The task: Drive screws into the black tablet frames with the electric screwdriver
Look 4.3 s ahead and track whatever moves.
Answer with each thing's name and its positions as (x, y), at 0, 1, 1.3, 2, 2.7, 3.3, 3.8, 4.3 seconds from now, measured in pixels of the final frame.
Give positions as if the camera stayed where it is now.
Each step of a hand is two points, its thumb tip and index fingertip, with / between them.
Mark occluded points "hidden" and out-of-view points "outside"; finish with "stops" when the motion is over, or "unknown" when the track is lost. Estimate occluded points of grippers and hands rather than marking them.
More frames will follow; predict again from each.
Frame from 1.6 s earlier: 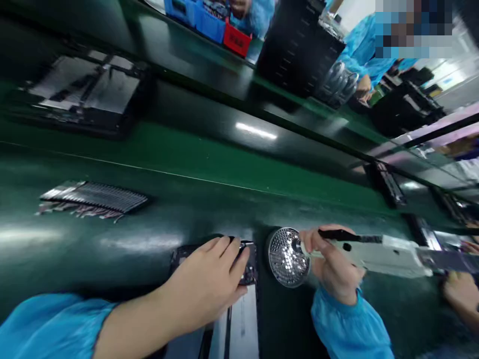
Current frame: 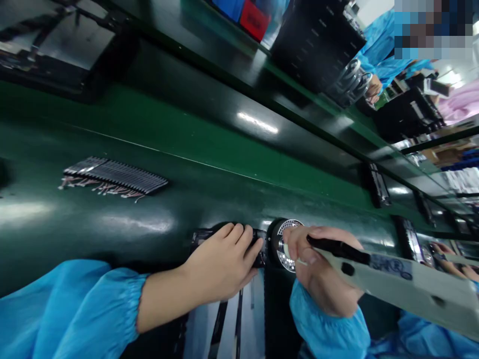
white electric screwdriver: (389, 279) (354, 262) (360, 256) (384, 252) (395, 262) (362, 305) (354, 302) (348, 304)
left hand: (258, 268)/(261, 238) (261, 268)/(260, 239) (258, 268)/(260, 239) (254, 266)/(260, 248) (257, 267)/(259, 238) (263, 275)/(262, 238) stops
right hand: (308, 248)/(318, 236) (290, 238)/(298, 234) (301, 238)/(311, 228) (331, 236)/(340, 228) (341, 246)/(352, 233) (298, 276)/(304, 261) (299, 275)/(305, 262) (292, 278)/(297, 274)

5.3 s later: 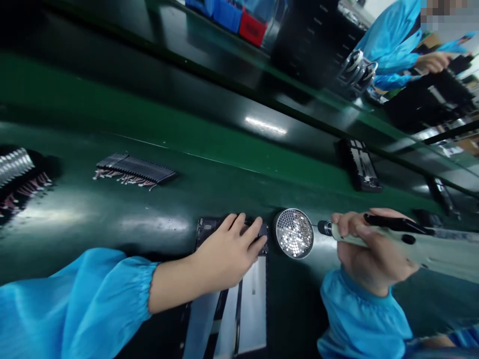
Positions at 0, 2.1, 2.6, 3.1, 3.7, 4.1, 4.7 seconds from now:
white electric screwdriver: (415, 246) hidden hidden (370, 197) (389, 192) (388, 192) (404, 207)
black tablet frame: (228, 284) (228, 108) stops
black tablet frame: (362, 165) (362, 165) (362, 165) (362, 165) (355, 152) (351, 144) (250, 252)
left hand: (252, 254)/(264, 237) (242, 193)/(242, 175) (243, 192)/(242, 174) (240, 174)/(241, 166) unknown

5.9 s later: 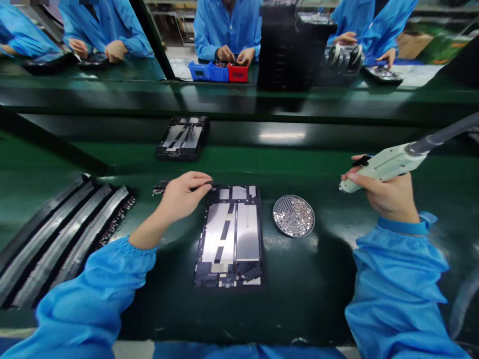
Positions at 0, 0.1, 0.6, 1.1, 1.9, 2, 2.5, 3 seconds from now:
white electric screwdriver: (382, 167) (380, 167) (380, 167) (388, 174) (313, 188) (311, 188) (301, 185) (267, 188)
small black wired component: (208, 184) (229, 182) hidden hidden hidden hidden hidden hidden
left hand: (209, 184)/(209, 184) (230, 187)/(229, 186) (252, 190)/(255, 192) (253, 214)/(258, 199) (260, 239)/(263, 220) stops
right hand: (346, 174)/(354, 162) (347, 175)/(354, 161) (345, 175)/(351, 160) (339, 174)/(348, 162) (286, 195)/(284, 184) (285, 196)/(283, 185) (279, 190)/(278, 179) (253, 197)/(250, 186)

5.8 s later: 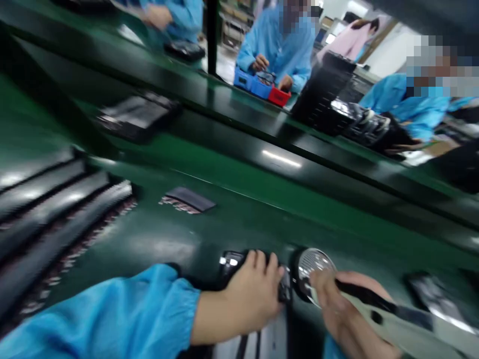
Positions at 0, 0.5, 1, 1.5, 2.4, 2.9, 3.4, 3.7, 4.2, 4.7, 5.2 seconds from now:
white electric screwdriver: (400, 329) (383, 316) (373, 312) (374, 317) outside (405, 287) (380, 274) (381, 275) (440, 312) (446, 354) (397, 342)
black tablet frame: (251, 314) (251, 314) (251, 314) (251, 314) (268, 241) (264, 235) stops
left hand: (287, 303)/(283, 269) (279, 300)/(282, 264) (280, 301)/(283, 264) (280, 300)/(282, 262) (254, 289)/(262, 270) (275, 290)/(281, 289) (276, 296)/(281, 296) (276, 298)/(281, 297) (280, 301)/(282, 299) (269, 302)/(279, 300) (281, 307)/(290, 291)
right hand: (345, 305)/(356, 286) (323, 292)/(325, 273) (317, 291)/(317, 273) (310, 287)/(315, 283) (415, 298)/(433, 290) (352, 270)/(361, 261) (333, 262)/(341, 253) (334, 262)/(342, 256) (360, 280)/(373, 269) (358, 309)/(373, 296) (330, 308)/(339, 294)

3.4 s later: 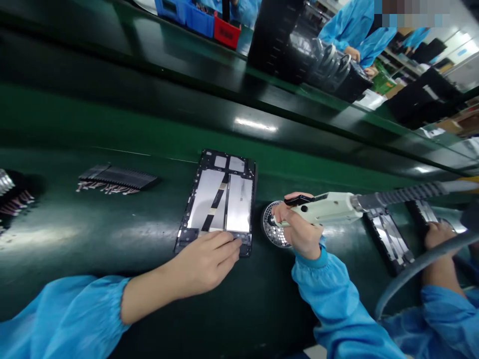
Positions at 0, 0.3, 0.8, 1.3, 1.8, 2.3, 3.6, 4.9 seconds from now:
white electric screwdriver: (322, 210) (323, 211) (361, 229) (357, 264) (320, 267) (320, 265) (319, 263) (326, 215)
left hand: (235, 254)/(240, 252) (235, 256)/(240, 254) (238, 257)/(242, 255) (231, 261)/(241, 256) (242, 262)/(251, 245) (243, 265)/(252, 246) (243, 265)/(251, 247) (231, 257)/(237, 257)
right hand: (284, 211)/(291, 201) (284, 211)/(291, 203) (303, 220)/(312, 208) (296, 246)/(305, 232) (273, 253)/(276, 239) (276, 254)/(276, 238) (270, 252)/(273, 245) (284, 213)/(289, 204)

